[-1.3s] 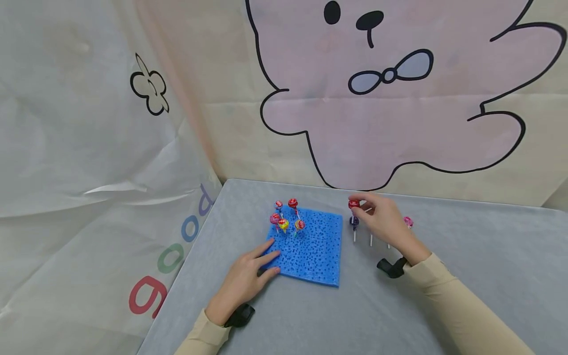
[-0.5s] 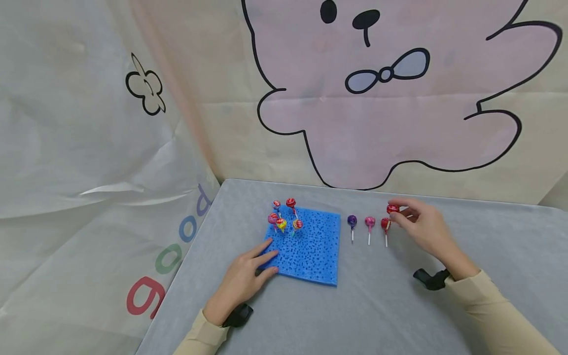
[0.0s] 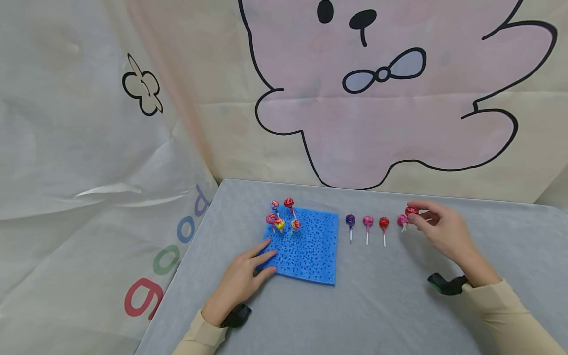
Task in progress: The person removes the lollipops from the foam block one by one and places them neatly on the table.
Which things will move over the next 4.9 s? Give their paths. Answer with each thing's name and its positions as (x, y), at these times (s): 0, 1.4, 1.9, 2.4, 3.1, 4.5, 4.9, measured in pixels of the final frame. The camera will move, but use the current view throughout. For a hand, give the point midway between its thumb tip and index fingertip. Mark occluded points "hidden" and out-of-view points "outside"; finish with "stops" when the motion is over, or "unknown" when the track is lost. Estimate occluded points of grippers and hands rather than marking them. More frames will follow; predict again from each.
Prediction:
red lollipop with white stick: (411, 212) (434, 226) (427, 229) (423, 231) (421, 231) hidden (422, 229)
right hand: (414, 212) (438, 224) (426, 220) (421, 224) (426, 220) (396, 211) (360, 215)

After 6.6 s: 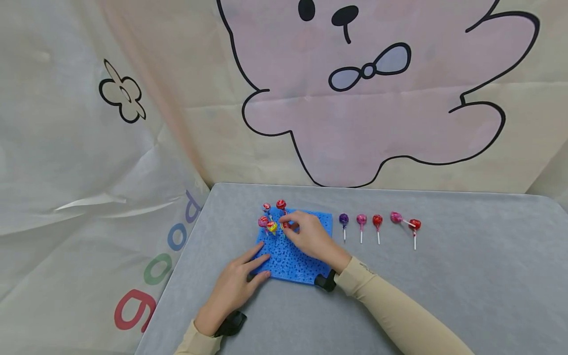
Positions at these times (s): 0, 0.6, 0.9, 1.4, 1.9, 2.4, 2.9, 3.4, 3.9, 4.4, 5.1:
orange lollipop with green stick: (287, 225) (286, 220) (286, 220) (311, 215) (346, 212) (353, 214) (354, 227) (349, 246) (346, 254) stops
right hand: (285, 228) (282, 223) (283, 222) (309, 217) (346, 213) (353, 216) (354, 229) (348, 247) (347, 254) (346, 254) (352, 221)

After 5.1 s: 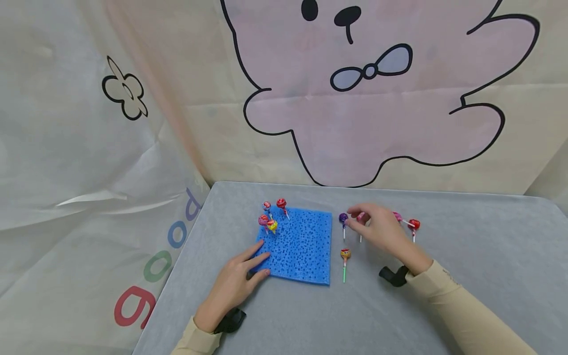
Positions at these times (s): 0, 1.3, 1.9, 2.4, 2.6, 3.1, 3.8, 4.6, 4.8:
red lollipop with white stick: (281, 204) (281, 204) (281, 204) (282, 203) (282, 202) (280, 203) (281, 197) (289, 197) (293, 198)
right hand: (352, 220) (319, 208) (290, 206) (282, 202) (280, 202) (280, 203) (282, 197) (289, 199) (294, 198)

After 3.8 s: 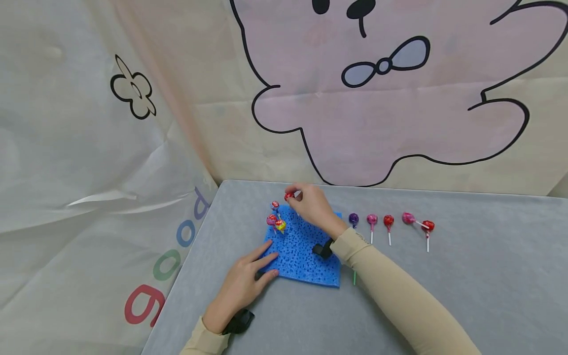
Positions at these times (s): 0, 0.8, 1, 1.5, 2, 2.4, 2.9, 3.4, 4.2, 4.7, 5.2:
red lollipop with white stick: (289, 197) (297, 197) (302, 198) (323, 197) (347, 197) (364, 196) (377, 205) (380, 224) (375, 255) stops
right hand: (290, 197) (298, 198) (303, 198) (324, 197) (350, 196) (367, 195) (380, 204) (381, 225) (376, 251) (375, 256) (376, 257)

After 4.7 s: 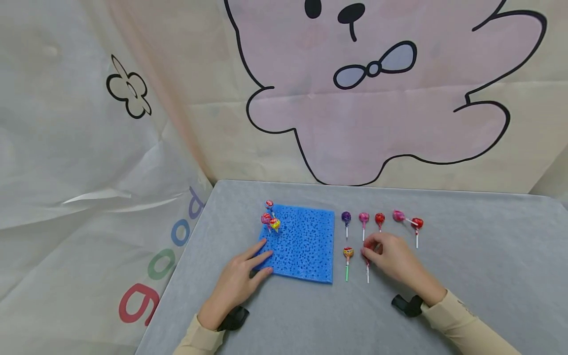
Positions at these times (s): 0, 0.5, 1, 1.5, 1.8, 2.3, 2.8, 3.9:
right hand: (367, 252) (367, 253) (370, 239) (377, 211) (374, 207) (368, 205) (357, 203) (307, 205)

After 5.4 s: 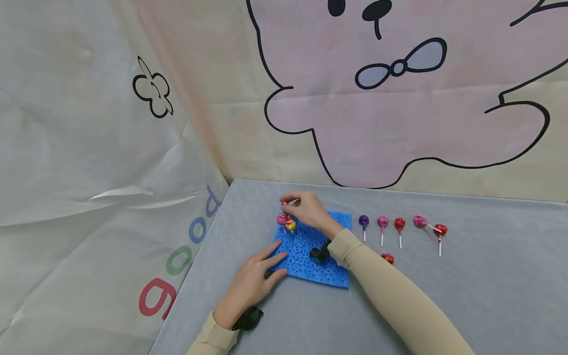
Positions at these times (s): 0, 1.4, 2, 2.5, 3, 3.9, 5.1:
small lollipop with yellow stick: (285, 205) (296, 199) (320, 200) (345, 200) (368, 204) (406, 209) (411, 237)
right hand: (284, 205) (296, 201) (319, 202) (344, 202) (369, 205) (407, 209) (412, 234)

